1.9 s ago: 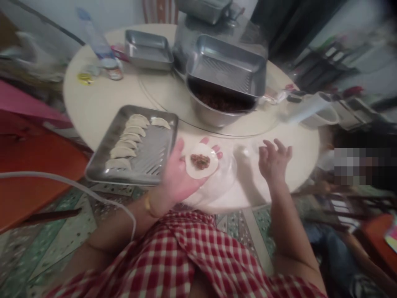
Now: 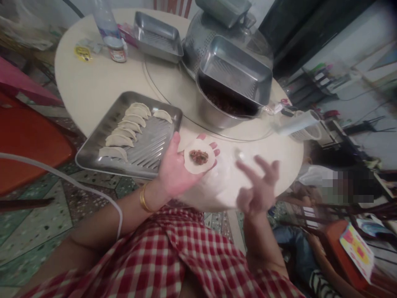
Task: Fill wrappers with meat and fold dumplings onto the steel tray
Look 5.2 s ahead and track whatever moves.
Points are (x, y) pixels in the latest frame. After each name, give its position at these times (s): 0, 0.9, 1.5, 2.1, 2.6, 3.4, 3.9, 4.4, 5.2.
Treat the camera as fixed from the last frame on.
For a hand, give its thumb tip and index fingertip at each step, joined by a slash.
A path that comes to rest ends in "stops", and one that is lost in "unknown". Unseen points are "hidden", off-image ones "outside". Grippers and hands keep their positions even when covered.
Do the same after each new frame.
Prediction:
dumpling wrapper with meat filling: (199, 156) (205, 158) (205, 165) (199, 155) (202, 155) (199, 153) (201, 155) (201, 158) (199, 159)
left hand: (179, 132)/(204, 135) (189, 133)/(211, 135) (193, 139)/(218, 141) (179, 135)/(205, 135) (183, 129)/(206, 133) (179, 131)/(205, 133) (181, 128)/(207, 133) (185, 130)/(210, 136) (187, 131)/(208, 138)
right hand: (241, 188)/(238, 165) (260, 153)/(257, 147) (216, 170)/(205, 145) (211, 203)/(199, 172) (255, 152)/(255, 146) (195, 199)/(189, 173) (219, 197)/(210, 175) (225, 188)/(218, 174) (257, 191)/(253, 184)

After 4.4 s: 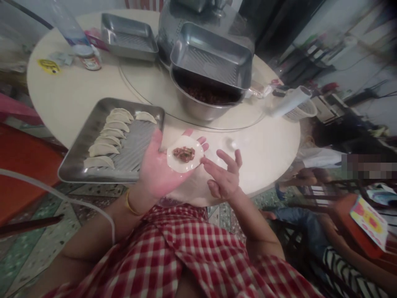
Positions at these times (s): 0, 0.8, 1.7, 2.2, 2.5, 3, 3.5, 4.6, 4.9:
dumpling wrapper with meat filling: (185, 154) (183, 155) (189, 156) (204, 170) (210, 181) (207, 184) (210, 190) stops
left hand: (161, 128)/(191, 131) (163, 129)/(190, 133) (177, 132)/(200, 137) (193, 142)/(215, 148) (196, 149)/(221, 155) (190, 149)/(220, 158) (197, 157)/(223, 165) (200, 158)/(224, 163) (205, 160)/(227, 166)
right hand: (212, 181)/(202, 167) (250, 179)/(246, 172) unknown

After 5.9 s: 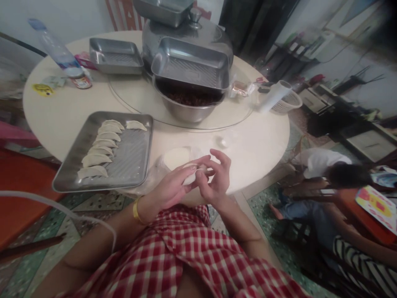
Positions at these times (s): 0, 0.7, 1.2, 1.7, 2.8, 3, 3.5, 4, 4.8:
dumpling wrapper with meat filling: (198, 173) (192, 166) (190, 163) (192, 172) (191, 171) (188, 170) (184, 172) (183, 172) (197, 172)
left hand: (199, 167)/(209, 161) (194, 161)/(195, 144) (185, 159)/(191, 139) unknown
right hand: (199, 172)/(202, 162) (186, 178)/(194, 149) (185, 171)/(192, 140) (184, 184)/(185, 168) (187, 175)/(186, 165) (186, 173)/(186, 163) (179, 179)/(181, 168) (179, 177)/(181, 167) (196, 175)/(197, 166)

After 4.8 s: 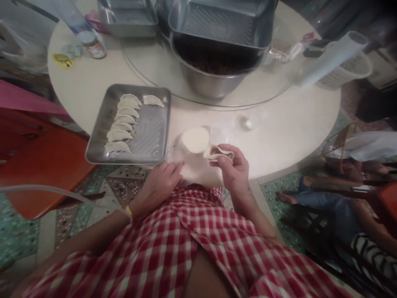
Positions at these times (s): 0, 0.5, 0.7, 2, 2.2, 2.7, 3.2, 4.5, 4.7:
dumpling wrapper with meat filling: (219, 154) (217, 158) (208, 163) (207, 159) (208, 159) (207, 162) (206, 159) (201, 159) (201, 158)
left hand: (181, 176)/(183, 164) (169, 180)/(173, 174) (182, 160)/(188, 153) (199, 155)/(200, 157) (198, 158)/(201, 158) (199, 155)/(197, 160) (191, 152)/(196, 151) (193, 155)/(197, 158) (192, 156)/(199, 157)
right hand: (217, 157)/(219, 148) (216, 159)/(216, 150) (206, 166)/(205, 156) (200, 162)/(198, 153) (200, 162)/(198, 149) (199, 163)/(195, 157) (205, 161)/(202, 153) (198, 159)/(197, 157) (202, 156)/(197, 154)

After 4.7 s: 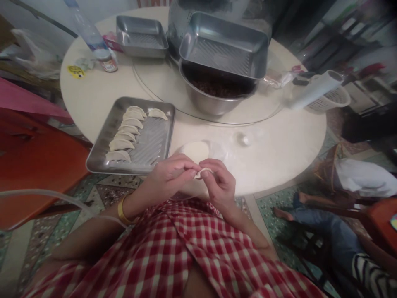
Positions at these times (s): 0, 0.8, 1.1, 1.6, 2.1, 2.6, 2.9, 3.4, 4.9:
dumpling wrapper with meat filling: (202, 173) (200, 174) (197, 176) (198, 171) (196, 173) (193, 172) (194, 172) (190, 169) (191, 166)
left hand: (194, 171)/(200, 172) (193, 173)/(195, 176) (192, 172)/(193, 172) (192, 175)/(195, 172) (188, 171)/(192, 173) (187, 173)/(190, 175) (188, 174)/(192, 163) (185, 170)/(190, 164) (188, 165)/(189, 163)
right hand: (204, 171)/(199, 170) (201, 174)/(195, 172) (200, 176)/(193, 174) (201, 171)/(196, 169) (197, 174)/(192, 171) (201, 173)/(196, 171) (199, 173)/(196, 168) (195, 174)/(193, 169) (203, 172)/(200, 164)

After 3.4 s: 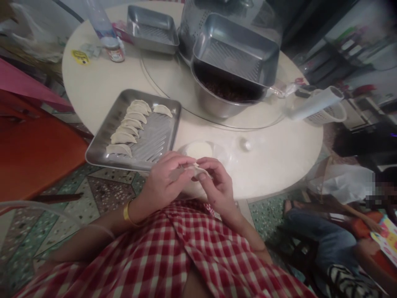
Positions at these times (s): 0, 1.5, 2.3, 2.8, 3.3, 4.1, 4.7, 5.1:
dumpling wrapper with meat filling: (196, 170) (198, 166) (201, 168) (200, 167) (202, 167) (207, 167) stops
left hand: (191, 170)/(196, 164) (193, 165)/(194, 163) (204, 171)/(203, 170) (204, 168)/(203, 167) (205, 168)/(206, 167) (203, 171)/(207, 163) (206, 172)/(207, 169) (208, 169)/(207, 166)
right hand: (200, 175)/(199, 170) (210, 173)/(207, 165) (212, 167)/(207, 169) (212, 170)/(207, 168) (211, 167)/(210, 168) (225, 172)/(222, 169) (221, 169)/(216, 170) (216, 174)/(214, 171)

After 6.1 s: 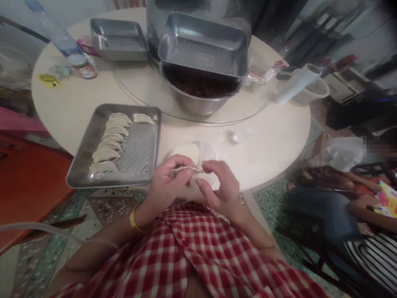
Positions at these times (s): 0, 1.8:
left hand: (190, 169)/(192, 168) (185, 168)/(194, 151)
right hand: (199, 179)/(199, 167) (196, 177)/(185, 163)

